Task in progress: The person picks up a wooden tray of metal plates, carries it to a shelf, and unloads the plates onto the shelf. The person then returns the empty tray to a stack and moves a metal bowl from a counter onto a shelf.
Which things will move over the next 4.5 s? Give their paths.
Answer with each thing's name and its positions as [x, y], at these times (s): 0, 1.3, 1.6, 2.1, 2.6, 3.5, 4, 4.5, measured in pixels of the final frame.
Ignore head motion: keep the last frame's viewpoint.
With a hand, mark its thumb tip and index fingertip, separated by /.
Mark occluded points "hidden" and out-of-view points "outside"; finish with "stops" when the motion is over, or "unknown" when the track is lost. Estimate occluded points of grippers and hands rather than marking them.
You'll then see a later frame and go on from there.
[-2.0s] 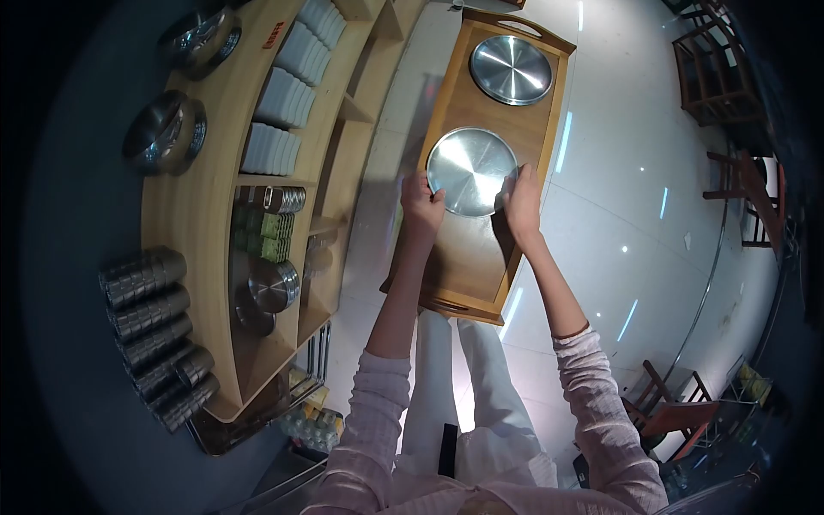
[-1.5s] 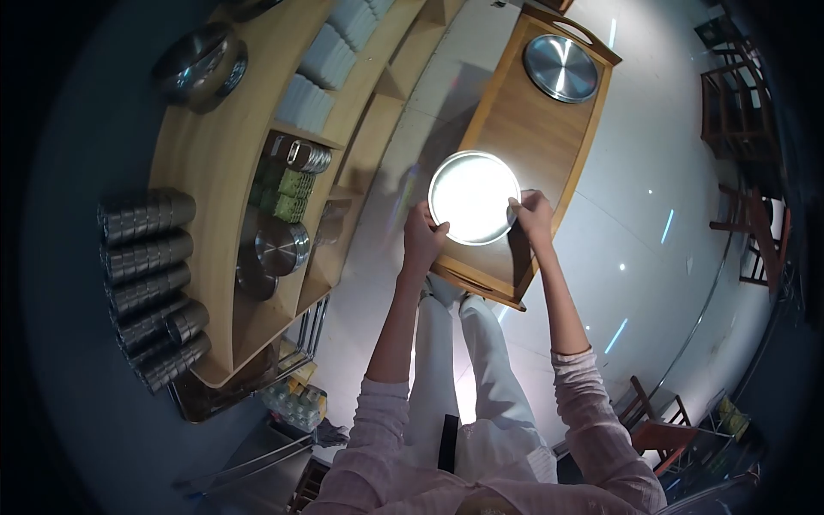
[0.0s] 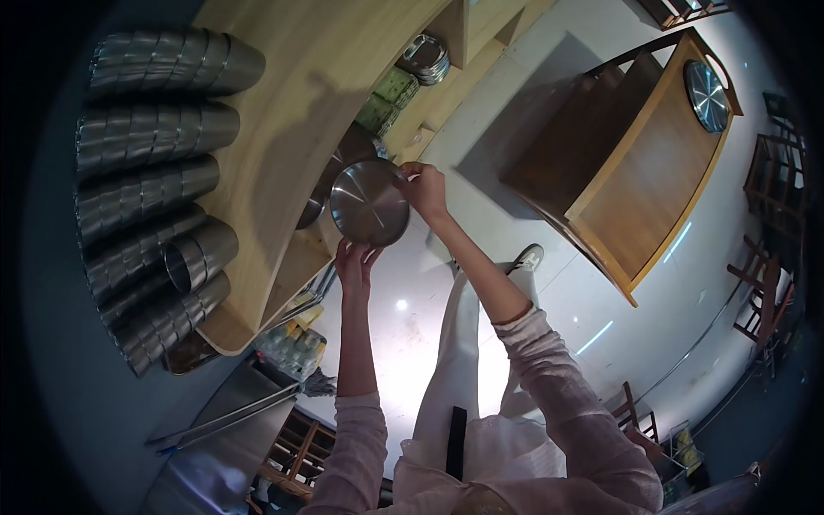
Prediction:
round steel plate: [369, 202] [346, 169] stops
round steel plate: [706, 95] [706, 95] [706, 95] [706, 95] [706, 95] [706, 95] [709, 99] [708, 128]
left hand: [365, 244]/[358, 231] [305, 159]/[295, 149] [324, 137]/[316, 129] [333, 165]/[313, 156] [465, 197]/[452, 164] [702, 123]/[700, 109] [693, 92]/[684, 77] [692, 122]/[683, 109]
right hand: [395, 182]/[402, 173] [359, 203]/[359, 200] [351, 211]/[357, 212] [372, 196]/[374, 196] [458, 246]/[466, 222] [730, 157]/[723, 155] [714, 128]/[713, 138] [705, 161]/[704, 169]

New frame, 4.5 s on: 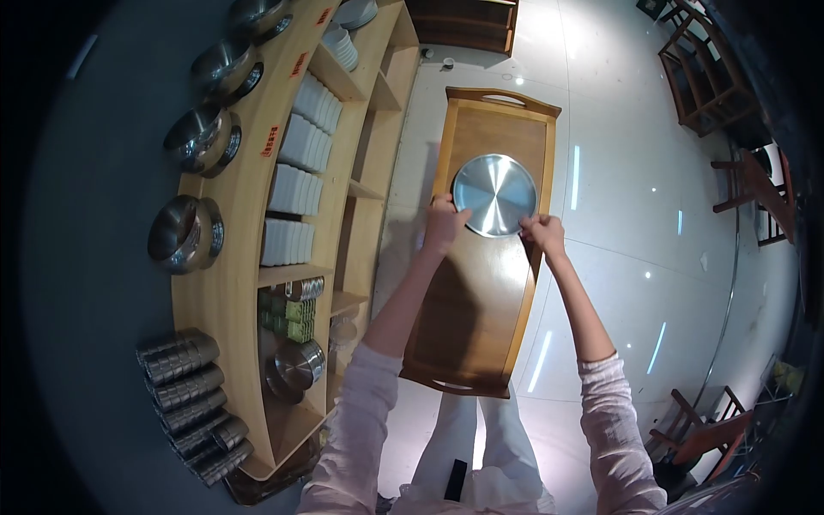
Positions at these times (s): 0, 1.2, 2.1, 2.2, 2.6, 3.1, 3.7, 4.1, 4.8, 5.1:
round steel plate: [494, 196] [319, 398] [292, 374] stops
left hand: [470, 211]/[458, 207] [327, 419]/[321, 414] [301, 393]/[300, 390] [301, 391]/[299, 387] [294, 386]/[290, 379] [307, 395]/[292, 389] [386, 407]/[366, 386] [445, 385]/[445, 387] [449, 373]/[442, 378] [440, 377]/[440, 399]
right hand: [523, 222]/[528, 229] [350, 396]/[353, 393] [311, 371]/[315, 367] [311, 370]/[315, 366] [308, 369]/[313, 368] [331, 391]/[339, 394] [394, 435]/[407, 442] [488, 401]/[495, 411] [522, 124]/[523, 122] [507, 95]/[512, 83]

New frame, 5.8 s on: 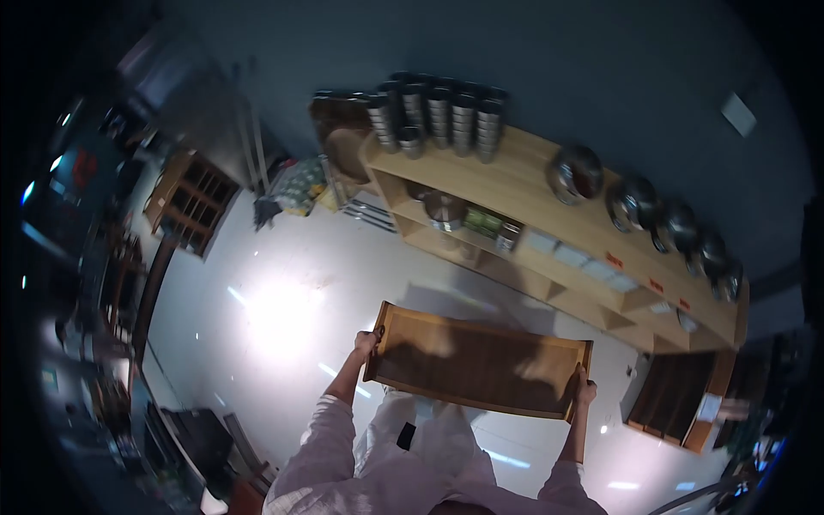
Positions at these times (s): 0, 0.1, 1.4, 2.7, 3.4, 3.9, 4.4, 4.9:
wooden tray-top rack with handles: [479, 364] [470, 360] [190, 274] [126, 269] [123, 263] [125, 251] [132, 243] [139, 241]
left hand: [380, 331]/[378, 341] [363, 330]/[363, 341] [145, 328]/[155, 331] [110, 307]/[110, 309] [107, 285]/[107, 286] [111, 261]/[111, 262] [121, 237]/[121, 238] [128, 230]/[128, 232]
right hand: [581, 368]/[583, 382] [574, 358]/[575, 373] [232, 192]/[231, 201] [142, 217]/[143, 222] [138, 228]/[137, 232] [139, 229]/[137, 233] [138, 238]/[137, 244] [145, 242]/[145, 248]

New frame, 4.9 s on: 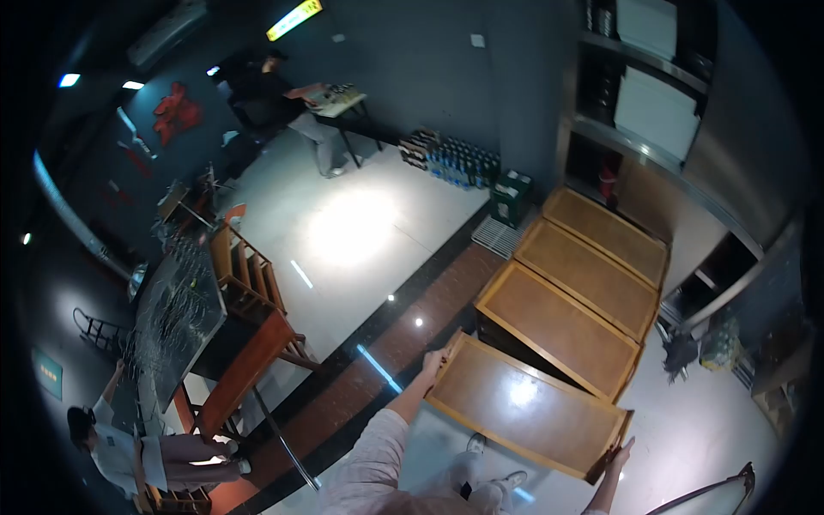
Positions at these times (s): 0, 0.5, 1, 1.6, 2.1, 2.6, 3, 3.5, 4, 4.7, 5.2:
wooden tray-top rack with handles: [528, 408] [527, 400] [527, 390] [528, 390] [527, 392] [531, 397] [531, 397] [531, 397] [531, 397] hidden hidden
left hand: [446, 352]/[446, 359] [448, 341]/[451, 348] [457, 329]/[457, 336] [460, 324]/[459, 332] [468, 331]/[458, 330] [509, 373]/[513, 363] [544, 418]/[536, 417] [603, 445]/[611, 447] [697, 468]/[709, 464] unknown
right hand: [636, 434]/[617, 444] [622, 436]/[603, 446] [606, 438]/[592, 443] [600, 437]/[591, 443] [597, 437]/[592, 443] [608, 425]/[604, 429] [602, 454]/[594, 458] [632, 508]/[635, 500] [692, 512]/[698, 509] unknown

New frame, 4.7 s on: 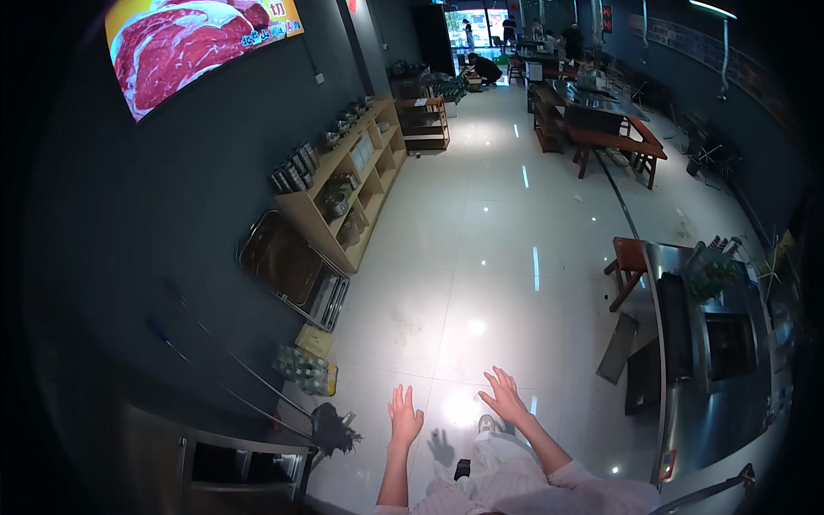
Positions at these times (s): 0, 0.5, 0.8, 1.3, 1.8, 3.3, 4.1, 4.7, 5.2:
left hand: [419, 410]/[410, 387] [429, 279]/[413, 258] [429, 217]/[417, 202] [438, 162]/[428, 153] [439, 124]/[431, 119] [445, 74]/[442, 72] [435, 65]/[432, 64] [416, 63]/[413, 62] [402, 64]/[399, 64]
right hand: [482, 393]/[487, 373] [468, 262]/[472, 247] [455, 208]/[461, 195] unknown

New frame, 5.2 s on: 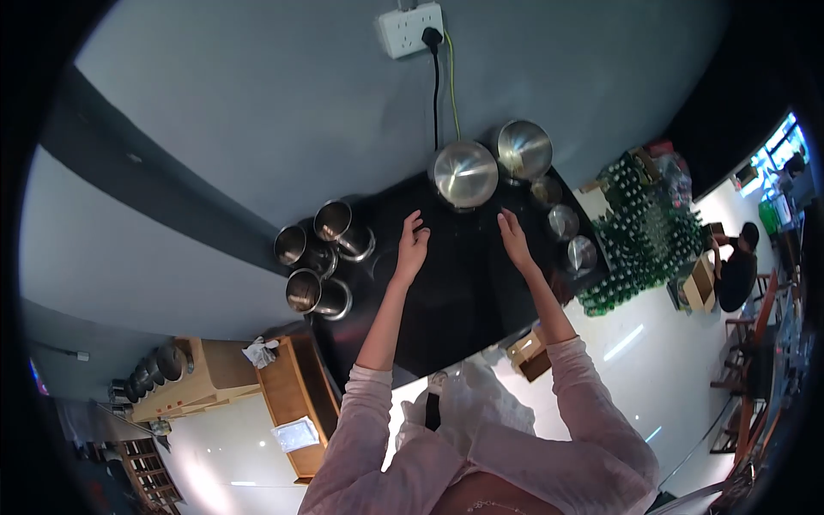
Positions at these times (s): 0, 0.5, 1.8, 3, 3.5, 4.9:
steel bowl with domed lid: [465, 175] [460, 179] [372, 371] [247, 497] [212, 453] [210, 381]
left hand: [428, 230]/[421, 210] [423, 175]/[431, 182] [331, 419]/[334, 409] outside [191, 471]/[196, 468] [180, 394]/[185, 391]
right hand: [500, 215]/[501, 207] [504, 170]/[490, 175] [383, 348]/[367, 349] [233, 491]/[233, 493] [199, 453]/[198, 453] [206, 381]/[202, 378]

